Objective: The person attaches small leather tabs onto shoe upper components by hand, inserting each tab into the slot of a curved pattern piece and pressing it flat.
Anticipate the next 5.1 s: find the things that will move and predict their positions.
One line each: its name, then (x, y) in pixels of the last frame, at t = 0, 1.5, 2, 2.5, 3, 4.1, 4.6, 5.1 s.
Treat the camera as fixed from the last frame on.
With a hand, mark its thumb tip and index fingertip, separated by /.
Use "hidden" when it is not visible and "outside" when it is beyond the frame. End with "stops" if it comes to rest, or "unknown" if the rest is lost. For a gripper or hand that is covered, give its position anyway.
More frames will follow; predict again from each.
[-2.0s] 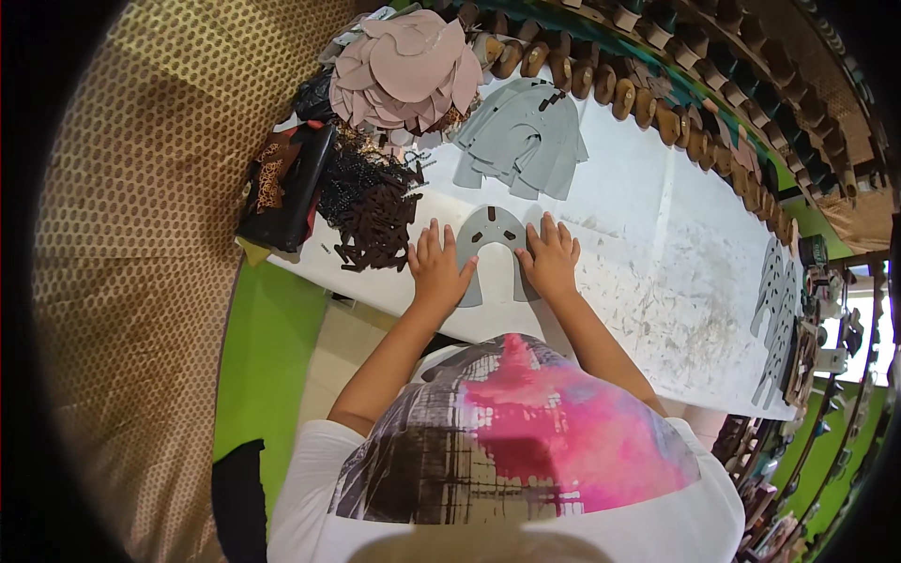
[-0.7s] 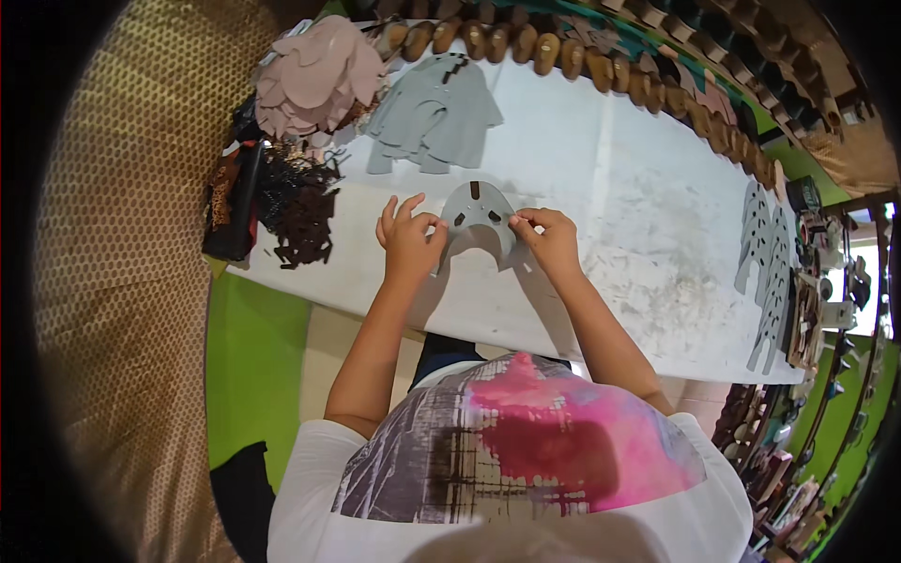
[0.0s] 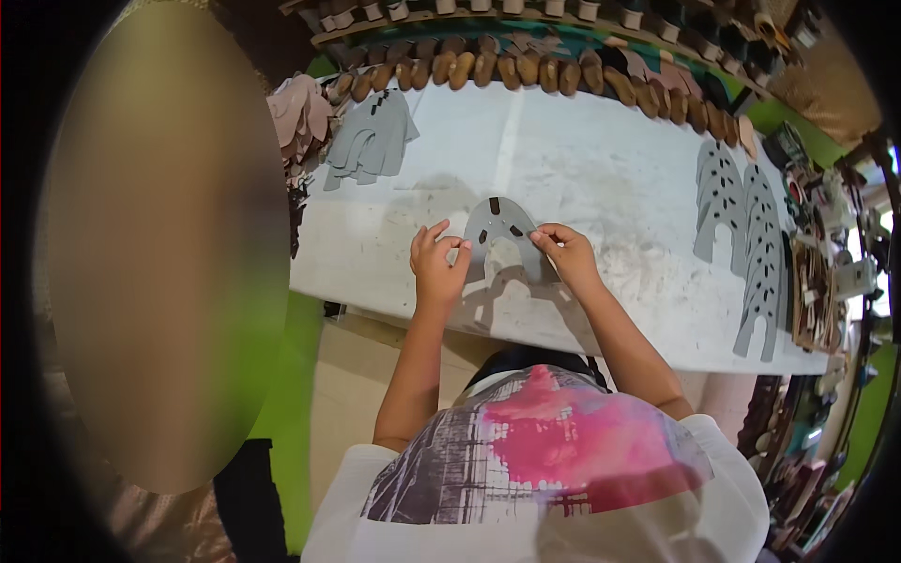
grey U-shaped shoe upper with three tabs: (498, 222) (717, 238) stops
left hand: (467, 246)/(460, 247) (685, 240)/(678, 239) (681, 239)/(677, 229) (698, 242)/(698, 222) (662, 291)/(652, 265) (444, 320)/(433, 301) (380, 288)/(379, 277) (349, 220)/(351, 213)
right hand: (533, 235)/(534, 235) (724, 258)/(723, 258) (721, 257)/(724, 248) (702, 258)/(710, 230) (694, 286)/(703, 252) (473, 295)/(461, 255) (412, 203)/(408, 179) (390, 180)/(388, 159)

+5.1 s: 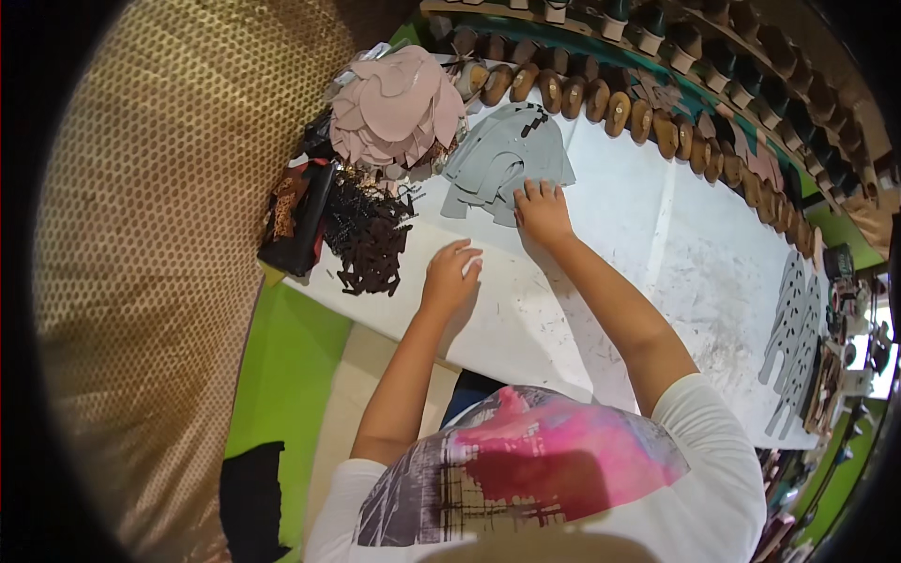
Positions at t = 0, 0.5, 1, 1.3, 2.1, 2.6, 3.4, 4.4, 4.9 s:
grey U-shaped shoe upper: (515, 145) (515, 145) (512, 150) (490, 194) (488, 255) stops
left hand: (476, 265)/(476, 255) (478, 200)/(473, 185) (475, 187)/(468, 183) (465, 247)/(457, 241) (488, 283)/(479, 248) (487, 297)/(476, 260) (486, 288)/(477, 258) (411, 248)/(402, 245) (443, 254)/(441, 256)
right hand: (517, 218)/(519, 192) (529, 222)/(527, 205) (529, 201)/(536, 204) (529, 253)/(527, 249) (488, 287)/(503, 253) (494, 300)/(508, 264) (488, 286)/(506, 252) (512, 307)/(522, 286) (503, 296)/(507, 281)

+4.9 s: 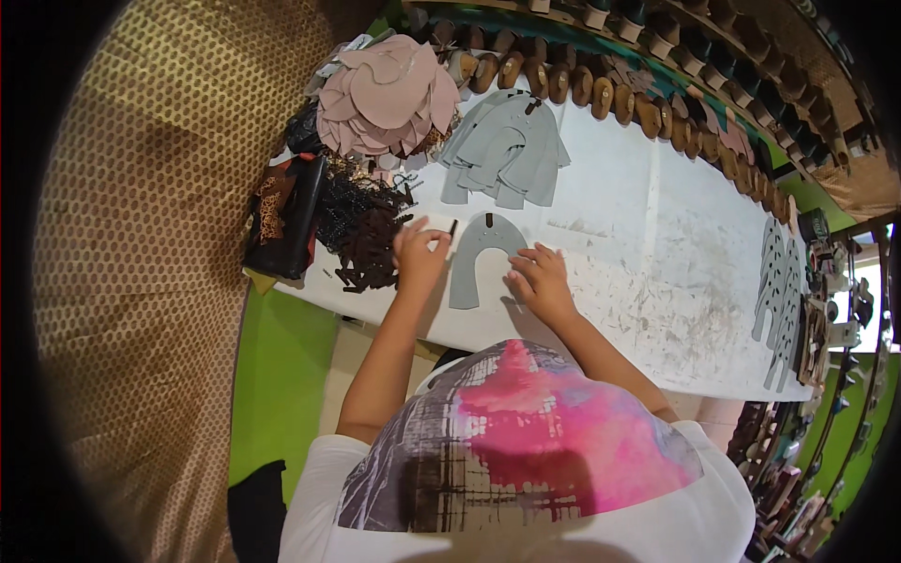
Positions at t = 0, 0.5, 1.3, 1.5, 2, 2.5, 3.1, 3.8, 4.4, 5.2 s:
small dark brown leather tab: (453, 228) (500, 254) (504, 252) (503, 254) (500, 256) (503, 262) (502, 259) stops
left hand: (446, 240)/(443, 242) (496, 257)/(496, 260) (503, 261)/(503, 256) (503, 265)/(501, 260) (502, 265)/(498, 265) (508, 274)/(504, 273) (501, 272)/(499, 265) (490, 262)/(489, 251) stops
right hand: (512, 276)/(514, 261) (504, 251)/(500, 252) (504, 247)/(502, 248) (502, 249)/(504, 252) (502, 252)/(504, 253) (504, 252)/(506, 255) (503, 257)/(503, 257) (492, 270)/(495, 267) (495, 275)/(499, 272) (498, 262)/(501, 261)

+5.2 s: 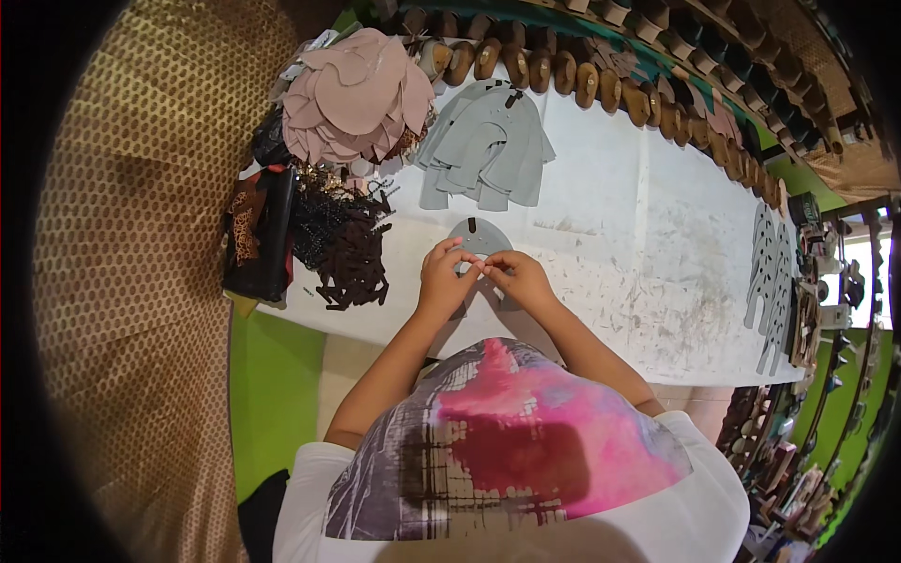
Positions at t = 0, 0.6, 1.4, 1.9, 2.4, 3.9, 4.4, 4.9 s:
grey U-shaped shoe upper: (476, 239) (477, 240) (479, 244) (486, 242) (489, 240) (493, 257) (492, 251) (487, 246)
small dark brown leather tab: (481, 267) (492, 247) (489, 247) (489, 246) (490, 246) hidden hidden (491, 245)
left hand: (479, 266)/(473, 261) (469, 247)/(458, 225) (476, 248)/(468, 234) (484, 252)/(472, 238) (480, 247)/(471, 239) (484, 250)/(481, 243) (483, 247)/(476, 244) (476, 243)/(471, 240)
right hand: (485, 268)/(487, 266) (498, 249)/(499, 247) (493, 249)/(495, 246) (498, 261)/(494, 249) (493, 264)/(494, 249) (501, 280)/(498, 257) (500, 281)/(498, 256) (493, 275)/(495, 250)

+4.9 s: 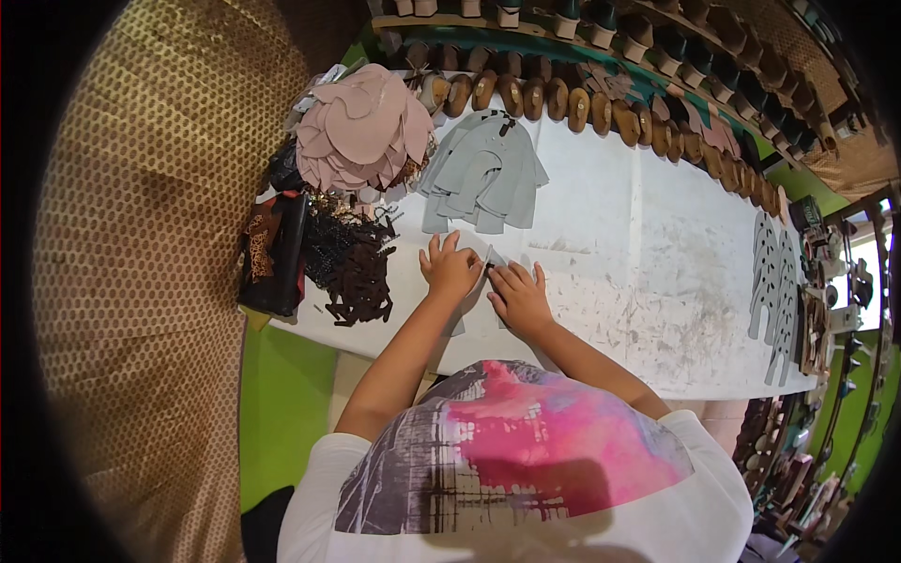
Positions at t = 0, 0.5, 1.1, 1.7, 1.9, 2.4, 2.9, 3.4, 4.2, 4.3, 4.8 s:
left hand: (477, 265)/(472, 262) (473, 265)/(470, 263) (477, 250)/(472, 260) (475, 259)/(467, 264) (468, 258)/(458, 258) (462, 258)/(454, 254) (459, 258)/(452, 251) (477, 282)/(480, 267) (477, 284)/(476, 260) (477, 284)/(476, 260) (462, 264)/(438, 243)

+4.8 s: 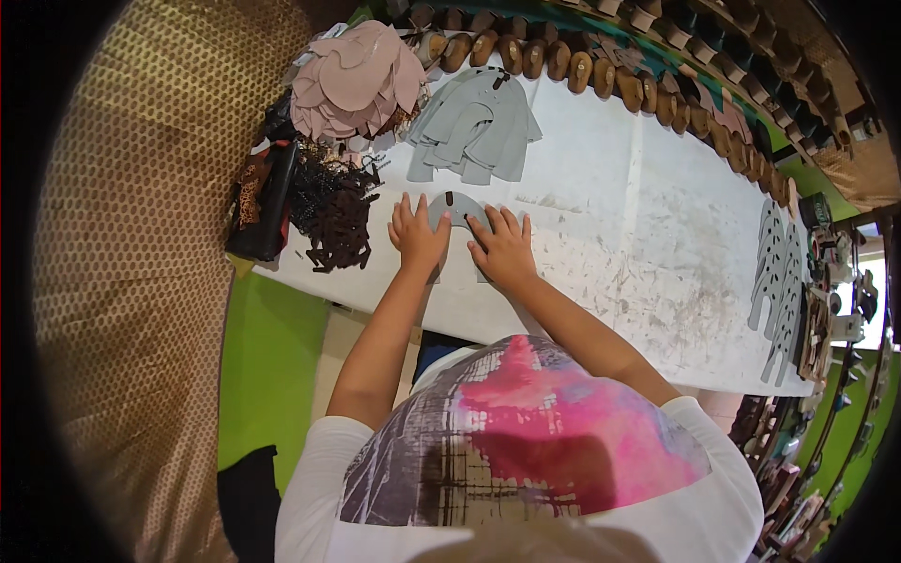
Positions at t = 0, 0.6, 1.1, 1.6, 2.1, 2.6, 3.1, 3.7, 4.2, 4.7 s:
left hand: (449, 217)/(426, 195) (458, 217)/(447, 203) (461, 223)/(460, 211) (457, 221)/(454, 211) (459, 218)/(453, 207) (451, 219)/(441, 207) (453, 216)/(437, 200) (457, 218)/(438, 197) (462, 233)/(464, 216) (455, 238)/(439, 209)

